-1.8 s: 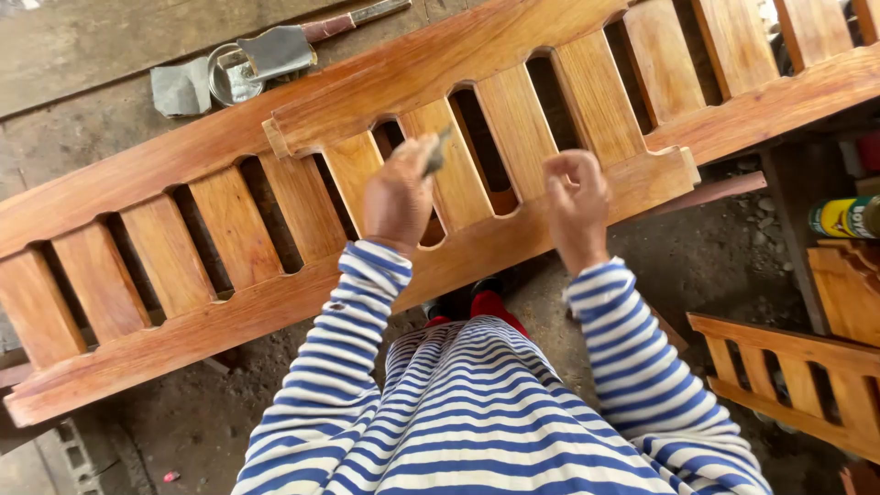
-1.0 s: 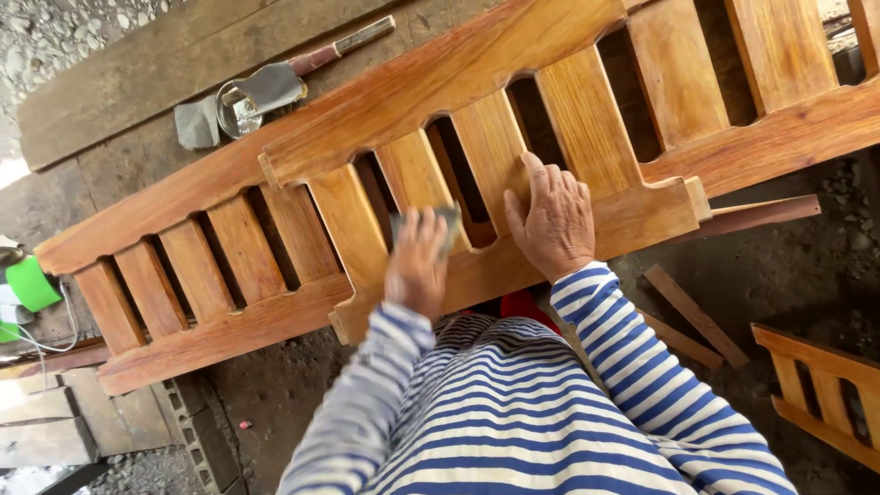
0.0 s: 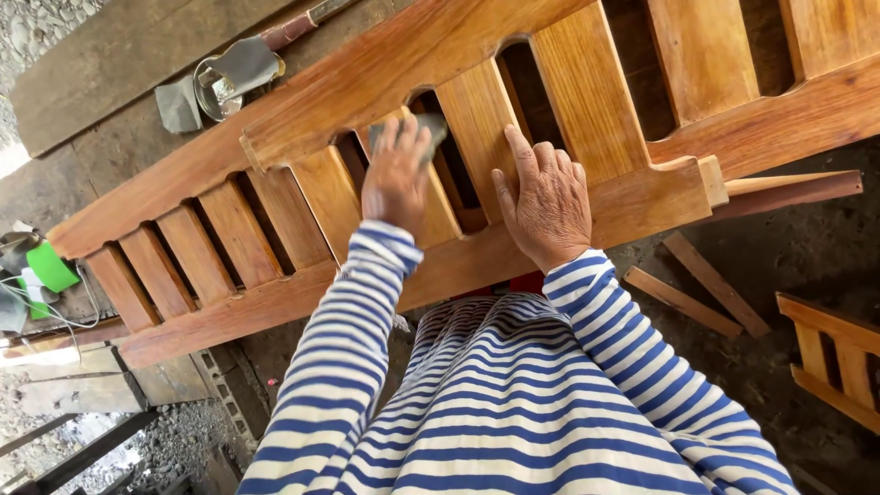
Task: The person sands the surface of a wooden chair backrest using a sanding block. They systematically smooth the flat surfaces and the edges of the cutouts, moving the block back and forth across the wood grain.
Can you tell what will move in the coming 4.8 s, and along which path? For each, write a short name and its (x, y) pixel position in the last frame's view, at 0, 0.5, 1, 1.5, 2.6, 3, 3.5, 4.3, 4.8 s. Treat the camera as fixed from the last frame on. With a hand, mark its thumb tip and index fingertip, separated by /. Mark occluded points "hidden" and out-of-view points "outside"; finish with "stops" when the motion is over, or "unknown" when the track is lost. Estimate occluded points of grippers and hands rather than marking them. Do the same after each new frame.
gray folded sandpaper pad: (410, 135) (433, 189) (481, 267) (411, 212) (438, 215) (412, 148) (353, 226) (366, 273) (319, 187)
left hand: (427, 160)/(427, 130) (427, 208)/(453, 179) (480, 296)/(495, 274) (421, 235)/(432, 201) (447, 232)/(462, 211) (408, 171)/(428, 138) (353, 257)/(355, 221) (375, 293)/(375, 264) (339, 203)/(334, 177)
right hand: (497, 177)/(511, 130) (496, 176)/(513, 131) (496, 171)/(518, 125) (484, 181)/(513, 125) (493, 172)/(516, 121) (495, 174)/(518, 123) (496, 170)/(513, 121) (463, 182)/(490, 124) (459, 180)/(481, 127)

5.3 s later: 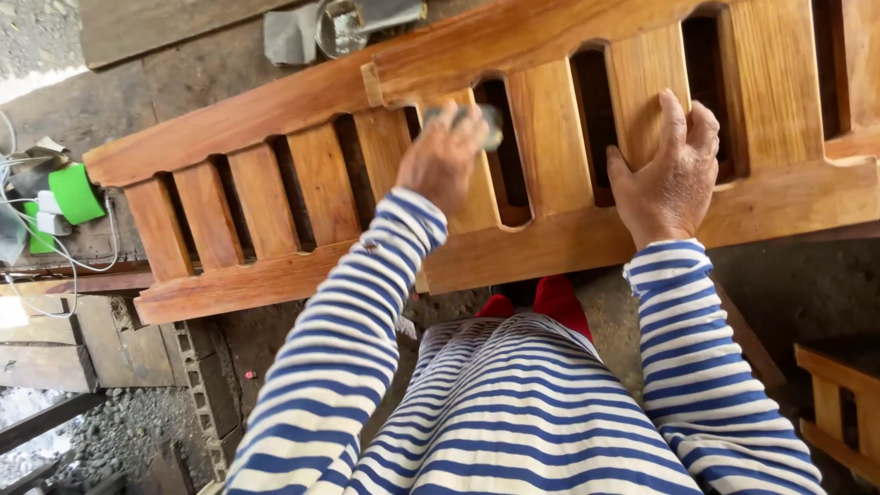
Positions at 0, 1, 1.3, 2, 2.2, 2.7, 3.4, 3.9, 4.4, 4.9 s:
gray folded sandpaper pad: (465, 127) (533, 273) (478, 189) (470, 234) (461, 186) (473, 240) (459, 209) (427, 143) (422, 111) (479, 257)
left hand: (458, 150)/(486, 124) (524, 294)/(551, 280) (476, 214)/(482, 186) (469, 261)/(487, 229) (453, 213)/(477, 181) (483, 263)/(491, 236) (461, 231)/(465, 205) (436, 164)/(424, 141) (435, 130)/(420, 108) (477, 290)/(492, 258)

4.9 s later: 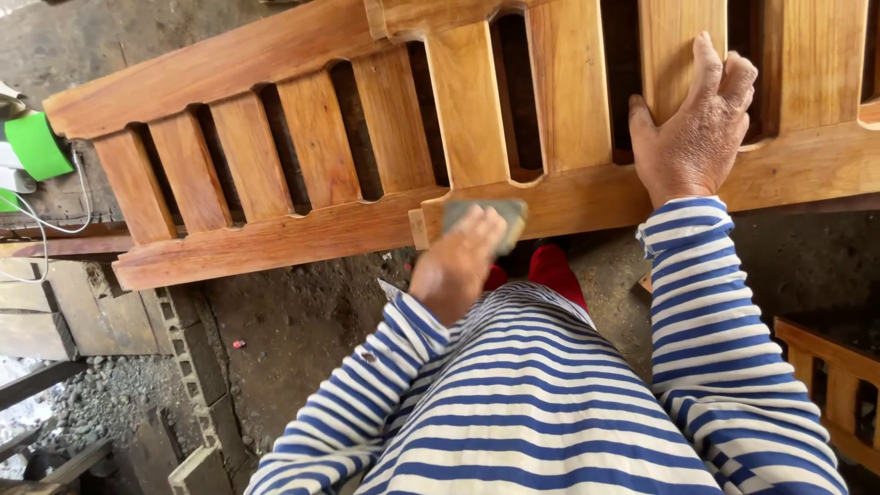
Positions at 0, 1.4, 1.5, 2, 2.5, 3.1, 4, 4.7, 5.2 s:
gray folded sandpaper pad: (487, 221) (495, 212) (483, 218) (733, 188) (682, 193) (564, 211) (509, 218) (715, 190) (609, 189)
left hand: (484, 255)/(501, 223) (513, 240)/(520, 213) (505, 240)/(503, 213) (725, 219)/(763, 193) (678, 222)/(712, 197) (571, 243)/(586, 210) (517, 248)/(534, 223) (726, 192)/(732, 184) (550, 200)/(561, 185)
right hand: (634, 102)/(702, 39) (874, 139)/outside (875, 138)/outside outside outside outside (866, 170)/outside (795, 188)/(860, 137) (640, 196)/(631, 188)

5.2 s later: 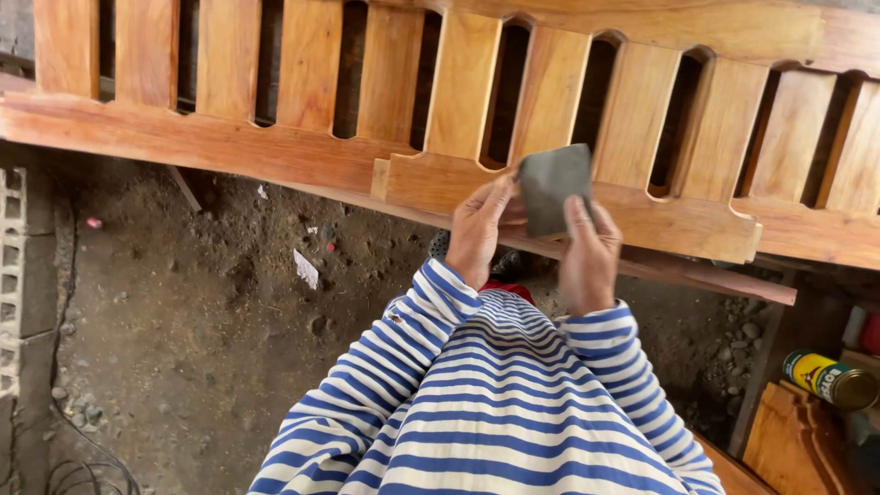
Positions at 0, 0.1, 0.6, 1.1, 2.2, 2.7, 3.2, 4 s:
gray folded sandpaper pad: (555, 188) (603, 177) (541, 193) (633, 213) (587, 236) (545, 217) (695, 244) (498, 202)
left hand: (509, 179)/(520, 171) (467, 167)/(475, 149) (436, 156)/(428, 127) (431, 157)/(425, 129) stops
right hand: (575, 204)/(570, 195) (606, 196)/(607, 181) (529, 218)/(527, 201) (620, 230)/(612, 207) (572, 251)/(566, 242) (530, 236)/(524, 222) (681, 253)/(683, 243) (492, 223)/(490, 200)

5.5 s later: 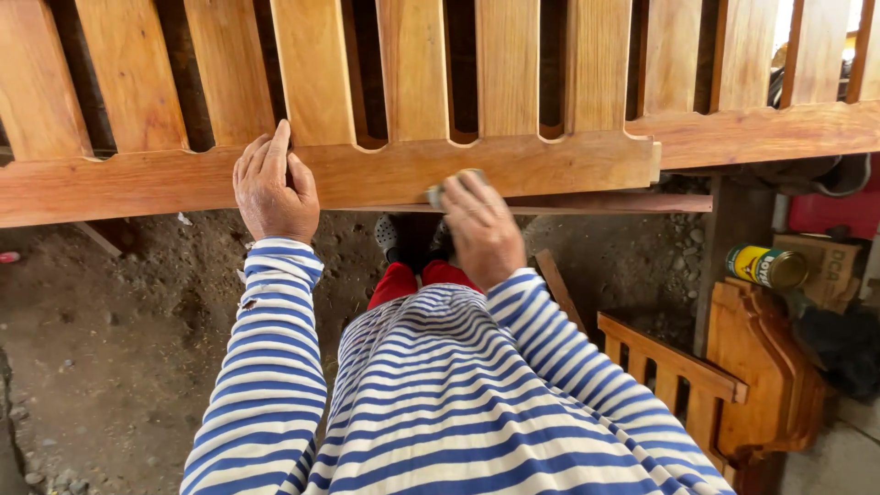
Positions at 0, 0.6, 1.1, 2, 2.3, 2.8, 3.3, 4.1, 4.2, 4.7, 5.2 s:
gray folded sandpaper pad: (452, 190) (637, 150) (413, 184) (541, 160) (419, 174) (613, 174) (484, 182) (450, 168) (528, 163) (315, 188) (348, 173)
left hand: (292, 157)/(286, 122) (290, 165)/(286, 131) (304, 176)/(285, 125) (297, 175)/(300, 134) (296, 172)/(301, 131) (294, 173)/(303, 132) (297, 177)/(306, 137) (295, 176)/(302, 137) (297, 179)/(301, 137) (259, 175)/(278, 120) (280, 239)/(259, 150)
right hand: (447, 213)/(442, 196) (623, 168)/(631, 151) (399, 195)/(395, 179) (537, 172)/(537, 163) (400, 180)/(404, 167) (604, 186)/(610, 174) (466, 186)/(470, 177) (438, 180)/(437, 173) (520, 173)/(521, 166) (298, 206)/(294, 191) (333, 185)/(330, 179)

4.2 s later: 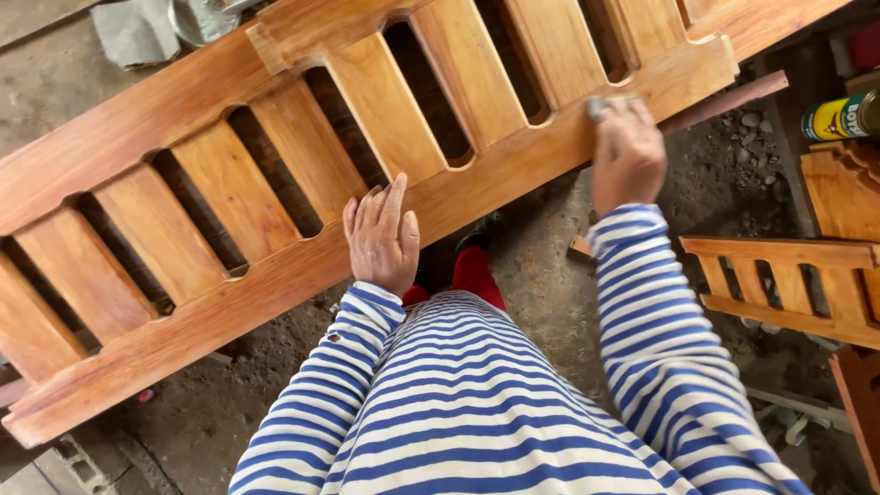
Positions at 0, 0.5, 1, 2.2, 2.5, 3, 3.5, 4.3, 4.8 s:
gray folded sandpaper pad: (608, 107) (428, 216) (451, 191) (418, 202) (483, 171) (454, 182) (581, 116) (532, 149) (574, 125)
left hand: (411, 215)/(400, 176) (391, 223)/(378, 171) (408, 277)/(368, 205) (405, 268)/(379, 200) (425, 254)/(394, 194) (427, 255)/(397, 197) (423, 256)/(386, 196) (427, 248)/(394, 200) (426, 250)/(396, 199)
right hand: (603, 120)/(601, 114) (419, 238)/(410, 227) (442, 207)/(436, 203) (415, 228)/(413, 222) (479, 188)/(478, 189) (440, 201)/(440, 196) (572, 133)/(573, 128) (527, 166)/(528, 174) (567, 138)/(566, 143)

